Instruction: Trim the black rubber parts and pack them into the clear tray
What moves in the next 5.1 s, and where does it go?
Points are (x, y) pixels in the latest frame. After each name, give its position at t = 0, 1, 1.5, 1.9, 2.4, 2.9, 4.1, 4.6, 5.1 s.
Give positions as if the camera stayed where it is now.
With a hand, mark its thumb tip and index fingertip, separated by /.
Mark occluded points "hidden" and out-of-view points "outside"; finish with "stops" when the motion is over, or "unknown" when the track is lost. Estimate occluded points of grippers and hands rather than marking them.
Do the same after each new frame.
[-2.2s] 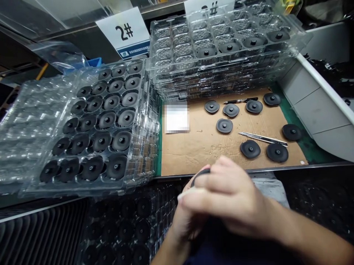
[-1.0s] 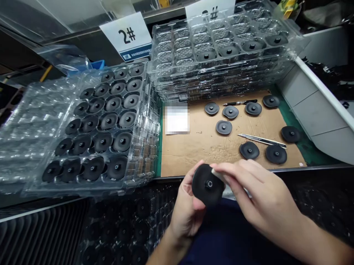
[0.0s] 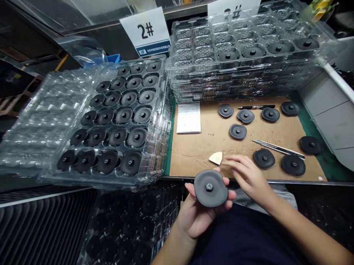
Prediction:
black rubber disc: (211, 188) (262, 212) outside outside outside outside hidden hidden hidden
black rubber disc: hidden hidden hidden hidden hidden hidden hidden outside (273, 189)
left hand: (189, 182)/(215, 173) (263, 228)/(258, 207) outside outside outside outside unknown
right hand: (234, 171)/(223, 164) (274, 212)/(266, 213) unknown

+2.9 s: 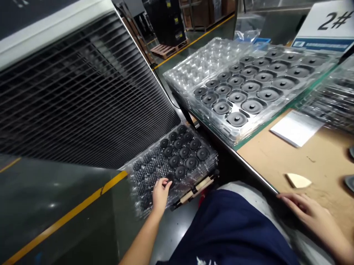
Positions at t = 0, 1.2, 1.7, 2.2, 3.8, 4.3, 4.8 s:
cream wedge sponge: (299, 180) (299, 180) (299, 180) (299, 180) (302, 179) (332, 178) outside
black rubber disc: hidden hidden hidden outside (317, 179) (333, 208) (332, 195)

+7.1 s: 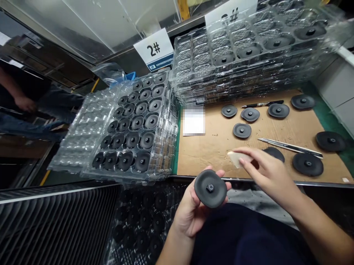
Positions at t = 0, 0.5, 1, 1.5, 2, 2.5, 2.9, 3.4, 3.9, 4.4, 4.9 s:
cream wedge sponge: (235, 158) (227, 163) (221, 167) (187, 184) (202, 168) (211, 159) stops
black rubber disc: (210, 188) (206, 202) (190, 185) (200, 176) (200, 182) (201, 192) (195, 185) (208, 183) (215, 189) (193, 220) outside
left hand: (198, 192)/(210, 170) (198, 195)/(212, 183) (174, 193)/(188, 168) (194, 188)/(195, 165) (194, 194)/(196, 165) (182, 200)/(199, 172) (177, 185)/(196, 168) (214, 198)/(182, 174) (224, 210)/(193, 169) (182, 221)/(185, 226) outside
right hand: (240, 166)/(231, 157) (209, 195)/(193, 193) (224, 165)/(215, 162) (200, 198)/(184, 186) (223, 197)/(207, 189) (215, 157)/(208, 153) (225, 172)/(215, 168) (231, 178)/(223, 175) (229, 200)/(220, 189) (206, 205)/(204, 198) (221, 184)/(218, 178)

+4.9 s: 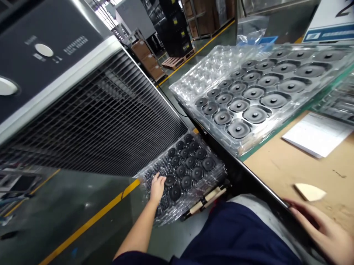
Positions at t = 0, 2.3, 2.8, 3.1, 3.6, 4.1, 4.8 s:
cream wedge sponge: (310, 192) (310, 192) (310, 192) (310, 192) (310, 192) (283, 206) (329, 213)
black rubber disc: hidden hidden outside (323, 228) (293, 232) (282, 171) outside

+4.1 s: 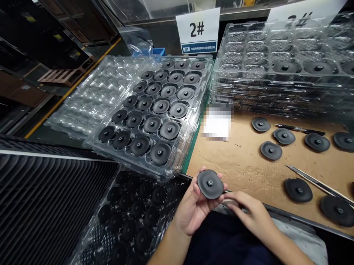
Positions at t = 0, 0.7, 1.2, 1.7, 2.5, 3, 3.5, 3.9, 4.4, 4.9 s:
cream wedge sponge: (228, 202) (250, 220) (264, 191) (257, 165) (240, 203) (252, 192) (268, 171) (292, 198) (291, 195) (291, 192)
black rubber disc: (210, 184) (256, 209) (277, 230) (258, 204) (236, 187) (258, 208) (258, 213) (264, 222) (256, 220) (246, 209)
left hand: (198, 182)/(206, 170) (265, 233)/(248, 182) (293, 246)/(271, 202) (257, 212)/(252, 183) (247, 204)/(234, 171) (271, 225)/(251, 180) (252, 222)/(254, 189) (246, 225)/(262, 195) (245, 222)/(252, 195) (234, 221)/(239, 186)
right hand: (232, 201)/(225, 196) (275, 236)/(261, 222) (295, 219)/(269, 204) (272, 177)/(258, 166) (250, 207)/(234, 195) (286, 219)/(265, 205) (282, 183)/(265, 172) (301, 207)/(291, 190) (288, 225)/(261, 212) (297, 206)/(290, 181)

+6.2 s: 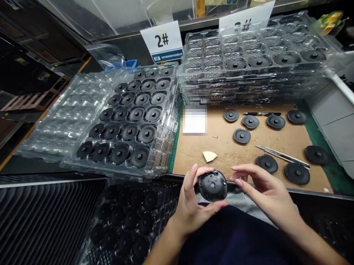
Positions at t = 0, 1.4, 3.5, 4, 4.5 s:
black rubber disc: (213, 185) (238, 194) hidden hidden hidden
left hand: (219, 202)/(195, 166) (251, 230)/(225, 160) (76, 124)/(73, 122) (71, 156)/(71, 152) (38, 150)/(33, 146)
right hand: (237, 182)/(231, 169) (249, 204)/(250, 200) unknown

